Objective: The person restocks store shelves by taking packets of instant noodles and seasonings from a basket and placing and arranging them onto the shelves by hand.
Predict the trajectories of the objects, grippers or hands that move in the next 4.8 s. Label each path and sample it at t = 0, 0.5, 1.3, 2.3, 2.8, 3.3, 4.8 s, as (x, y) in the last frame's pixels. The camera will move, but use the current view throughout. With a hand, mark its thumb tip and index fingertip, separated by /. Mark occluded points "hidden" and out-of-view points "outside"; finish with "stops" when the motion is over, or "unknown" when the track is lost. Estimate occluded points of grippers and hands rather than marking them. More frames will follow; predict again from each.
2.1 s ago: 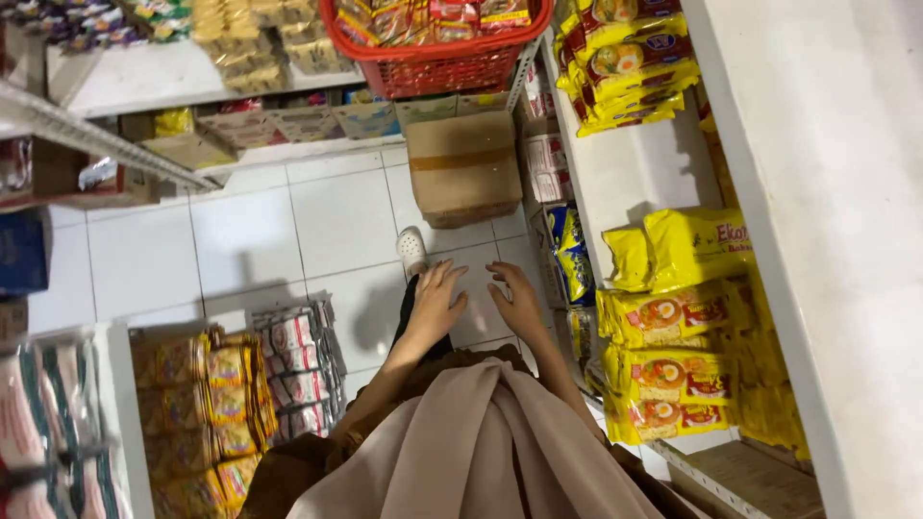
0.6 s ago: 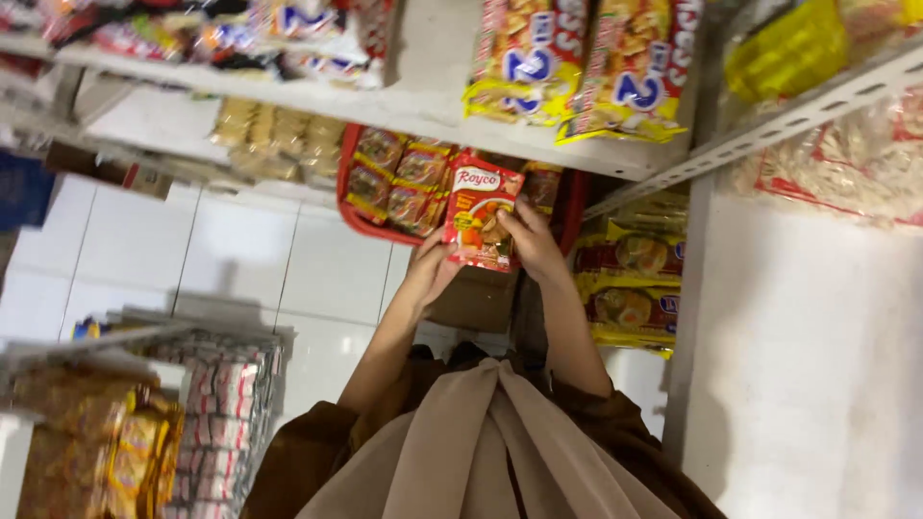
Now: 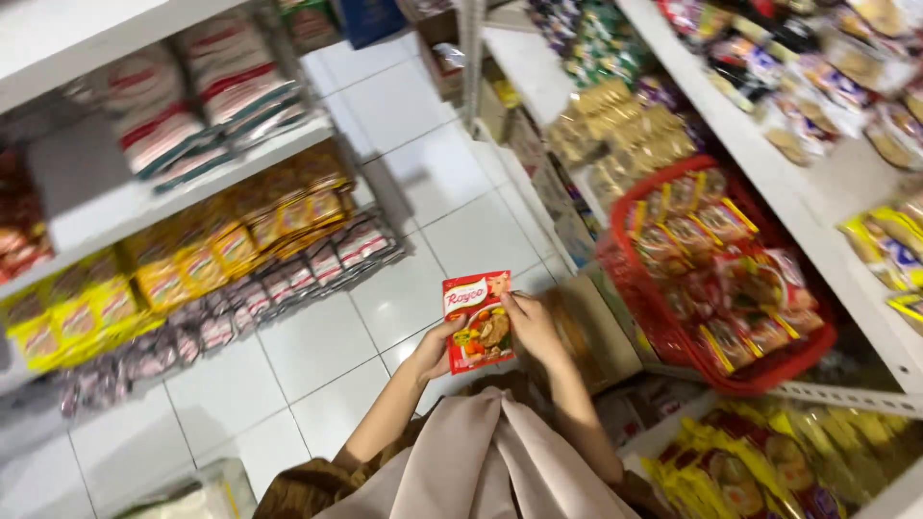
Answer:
red Royco seasoning packet: (477, 321) (263, 403) (116, 392) outside outside outside outside
left hand: (461, 315)/(487, 313) (201, 427)/(237, 394) (70, 436)/(74, 409) outside outside outside (420, 368)/(440, 363)
right hand: (502, 296)/(496, 299) (215, 504)/(200, 444) (99, 395)/(101, 392) outside outside outside (446, 415)/(467, 409)

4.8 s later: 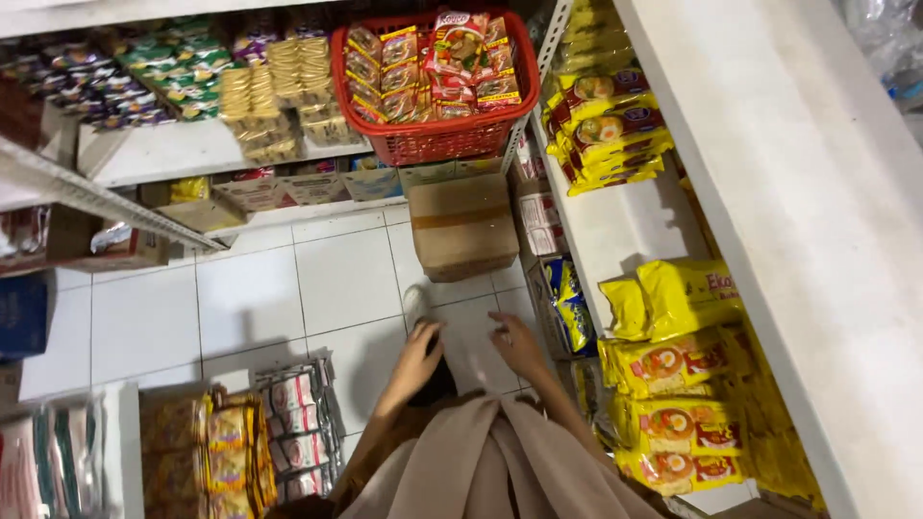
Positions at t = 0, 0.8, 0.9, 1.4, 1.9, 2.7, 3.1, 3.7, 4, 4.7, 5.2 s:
red Royco seasoning packet: (457, 48) (460, 29) (458, 32) (451, 46) (350, 46) (317, 344) outside outside outside outside outside
left hand: (441, 344)/(442, 324) (450, 57)/(436, 27) (452, 58)/(440, 25) (429, 91)/(430, 69) (355, 70)/(383, 69) (322, 350)/(309, 331) outside outside outside outside outside
right hand: (491, 333)/(491, 313) (472, 70)/(477, 60) (467, 69)/(482, 61) (460, 74)/(469, 78) (402, 99)/(408, 104) (340, 347)/(288, 335) outside outside outside outside outside

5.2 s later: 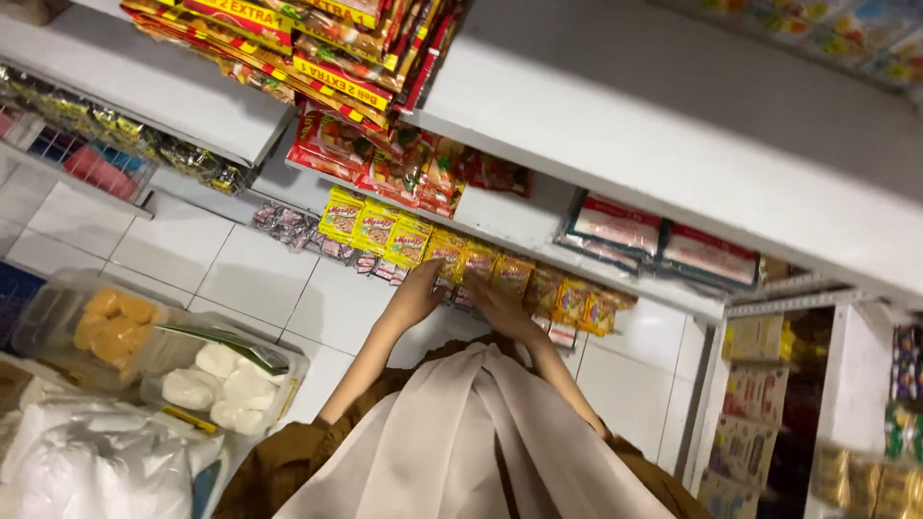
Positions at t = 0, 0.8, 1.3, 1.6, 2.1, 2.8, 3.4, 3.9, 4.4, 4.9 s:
red Royco seasoning packet: hidden outside outside outside outside outside outside outside (524, 417) (498, 216)
left hand: (443, 290)/(442, 260) (544, 513)/(565, 499) outside outside outside outside outside (662, 490)/(705, 506) (516, 385)/(535, 390) (488, 221)/(466, 182)
right hand: (471, 292)/(467, 271) (548, 502)/(561, 483) outside outside outside outside outside outside (534, 445)/(532, 416) (510, 242)/(521, 217)

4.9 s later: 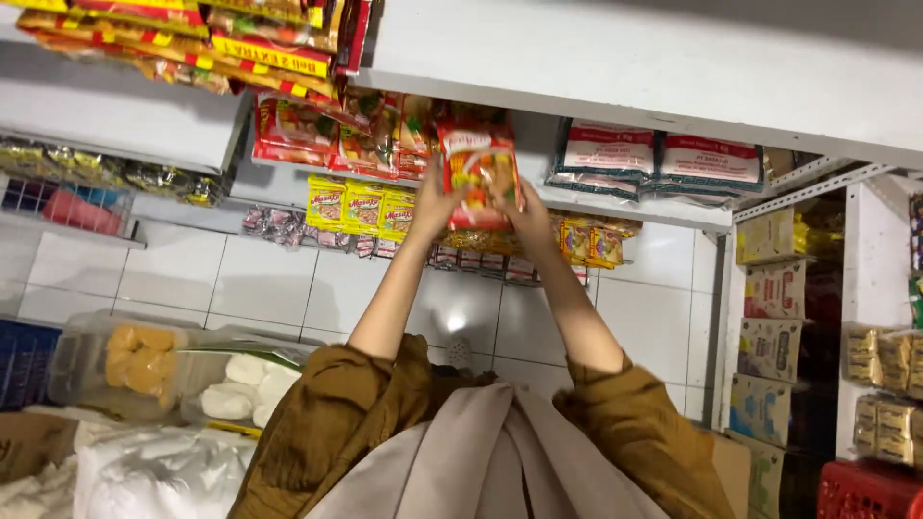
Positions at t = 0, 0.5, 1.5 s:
red Royco seasoning packet: (479, 174) (475, 153) hidden
left hand: (470, 182)/(439, 145) (481, 204)/(474, 174) (756, 500)/(773, 491)
right hand: (496, 199)/(503, 171) (516, 260)/(530, 229) outside

